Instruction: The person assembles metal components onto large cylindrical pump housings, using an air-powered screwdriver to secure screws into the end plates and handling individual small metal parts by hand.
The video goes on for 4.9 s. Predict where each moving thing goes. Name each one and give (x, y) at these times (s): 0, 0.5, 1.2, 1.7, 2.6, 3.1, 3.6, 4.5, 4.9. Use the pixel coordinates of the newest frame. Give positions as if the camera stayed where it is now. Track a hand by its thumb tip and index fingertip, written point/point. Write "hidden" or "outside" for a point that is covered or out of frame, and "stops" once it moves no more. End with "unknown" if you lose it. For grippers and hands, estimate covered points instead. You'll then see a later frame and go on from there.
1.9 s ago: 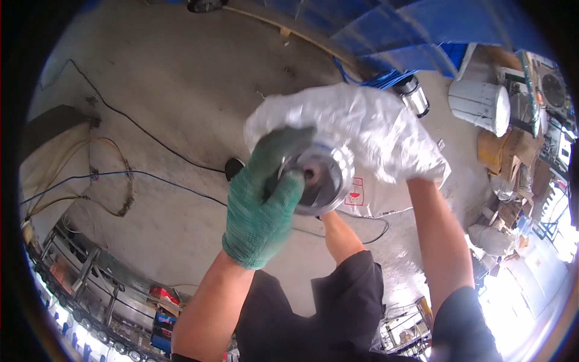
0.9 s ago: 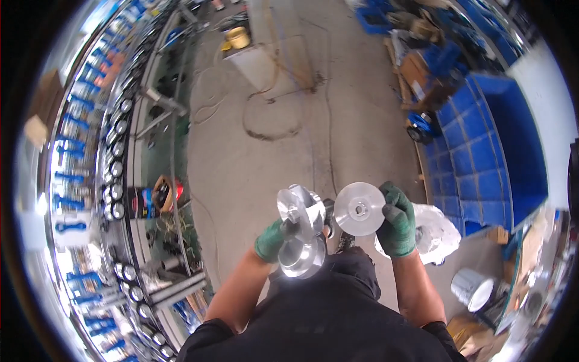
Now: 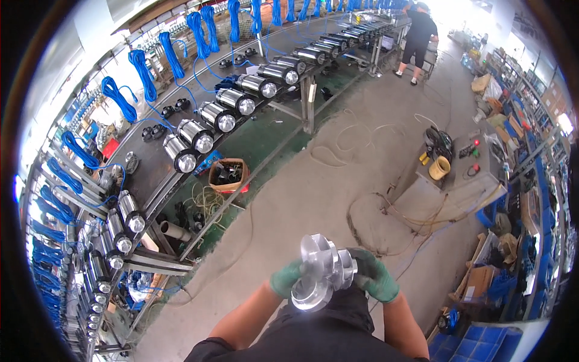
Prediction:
silver metal impeller: (344, 269) (348, 121) (322, 64) (311, 74) (308, 80) (306, 74) (305, 80) (306, 68) (307, 62)
silver metal impeller: (318, 253) (294, 108) (272, 60) (285, 42) (293, 45) (292, 48) (293, 46) (323, 37) (327, 56)
silver metal impeller: (311, 291) (294, 155) (276, 84) (286, 61) (293, 65) (293, 69) (292, 67) (307, 56) (311, 62)
left hand: (305, 267)/(335, 258) (284, 129)/(296, 135) (268, 72)/(270, 80) (282, 51)/(280, 58) (291, 56)/(289, 60) (290, 56)/(286, 68) (291, 55)/(289, 64) (316, 52)/(316, 51) (314, 57)/(314, 55)
right hand: (354, 280)/(349, 252) (359, 127)/(347, 124) (334, 66)/(324, 68) (316, 74)/(312, 76) (313, 79)/(309, 83) (310, 74)/(307, 78) (310, 79)/(309, 84) (329, 51)/(325, 56) (327, 71)/(331, 69)

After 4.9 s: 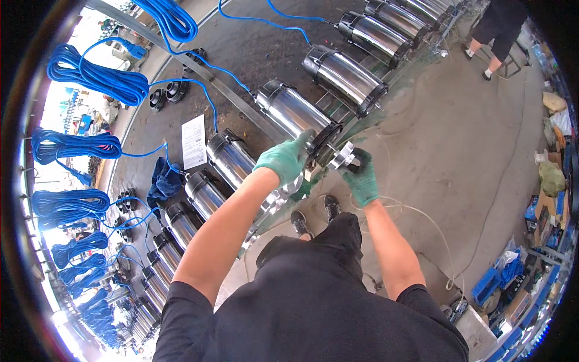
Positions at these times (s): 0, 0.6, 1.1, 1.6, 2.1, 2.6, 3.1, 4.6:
silver metal impeller: (343, 157) (336, 146) stops
silver metal impeller: (292, 181) (297, 183) (300, 177) (339, 175) (400, 127) (386, 110) stops
left hand: (304, 154)/(309, 129) (305, 155)/(318, 133) (305, 147)/(309, 132) (328, 144)/(338, 130) (344, 127)/(344, 102) (349, 118)/(361, 94) (346, 119)/(359, 96) (318, 264)/(330, 249)
right hand: (340, 169)/(353, 152) (339, 153)/(347, 141) (352, 157)/(354, 151) (322, 191)/(338, 152) (392, 138)/(403, 122) (398, 114)/(390, 110) (396, 106)/(390, 106) (392, 328)/(396, 327)

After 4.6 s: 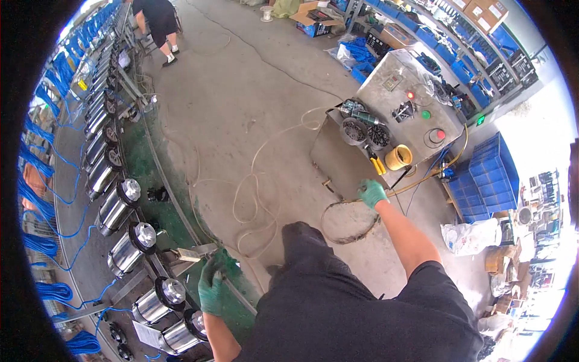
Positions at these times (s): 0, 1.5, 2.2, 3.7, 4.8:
left hand: (220, 273)/(213, 259) (254, 303)/(251, 296) (263, 314)/(258, 310) (301, 237)/(289, 229) outside
right hand: (358, 190)/(359, 185) (345, 144)/(348, 129) (342, 142)/(347, 144) (299, 267)/(289, 254) outside

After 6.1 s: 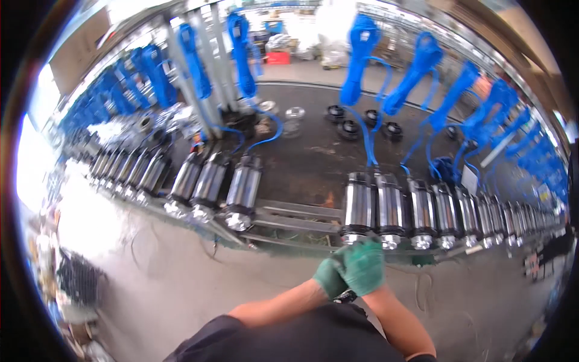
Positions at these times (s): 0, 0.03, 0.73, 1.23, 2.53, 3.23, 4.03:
left hand: (354, 273)/(361, 261) (353, 275)/(360, 263) (326, 254)/(334, 244) (330, 238)/(337, 244) (333, 263)/(330, 265) (285, 257)/(283, 262) (291, 260)/(291, 264)
right hand: (332, 257)/(345, 253) (335, 254)/(350, 250) (326, 271)/(321, 262) (364, 240)/(344, 241) (339, 266)/(336, 260) (348, 243)/(347, 243) (361, 252)/(358, 255)

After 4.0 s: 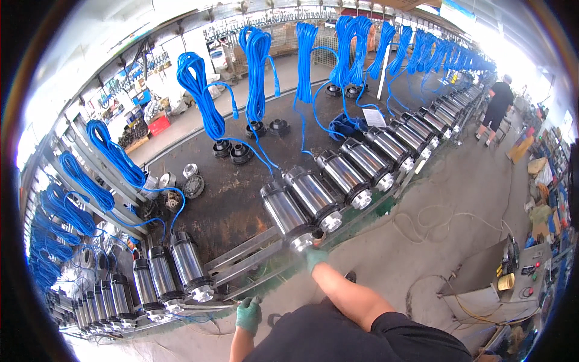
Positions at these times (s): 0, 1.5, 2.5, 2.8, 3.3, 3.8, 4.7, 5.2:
left hand: (256, 298)/(259, 302) (281, 274)/(289, 266) (262, 290)/(263, 288) (253, 290)/(256, 286) (253, 290)/(256, 287) (257, 292)/(258, 293) (310, 254)/(313, 258) (282, 262)/(288, 264)
right hand: (310, 247)/(310, 251) (289, 279)/(291, 274) (314, 233)/(315, 235) (310, 230)/(310, 230) (312, 229)/(312, 230) (311, 228)/(312, 228) (319, 251)/(316, 249) (341, 209)/(341, 209)

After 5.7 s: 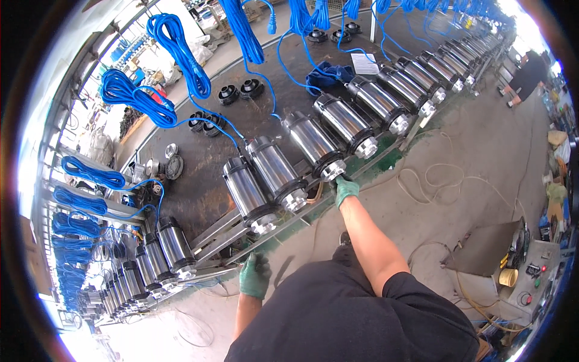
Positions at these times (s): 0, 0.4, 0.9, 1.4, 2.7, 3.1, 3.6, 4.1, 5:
handful of small dark nuts: hidden hidden hidden (306, 212) (290, 214) (292, 196) (311, 177) (325, 168) (321, 175)
left hand: (252, 254)/(259, 256) (252, 254)/(259, 256) (253, 242)/(268, 242) (297, 206)/(315, 200) (284, 201)/(293, 202) (283, 184)/(298, 185) (299, 163)/(322, 163) (318, 157)/(333, 153) (316, 164)/(322, 159)
right hand: (335, 174)/(337, 173) (335, 174)/(335, 172) (339, 175)/(340, 172) (320, 218)/(317, 209) (364, 154)/(363, 154) (367, 154)/(368, 152) (353, 166)/(351, 157) (332, 174)/(331, 164) (396, 135)/(395, 135)

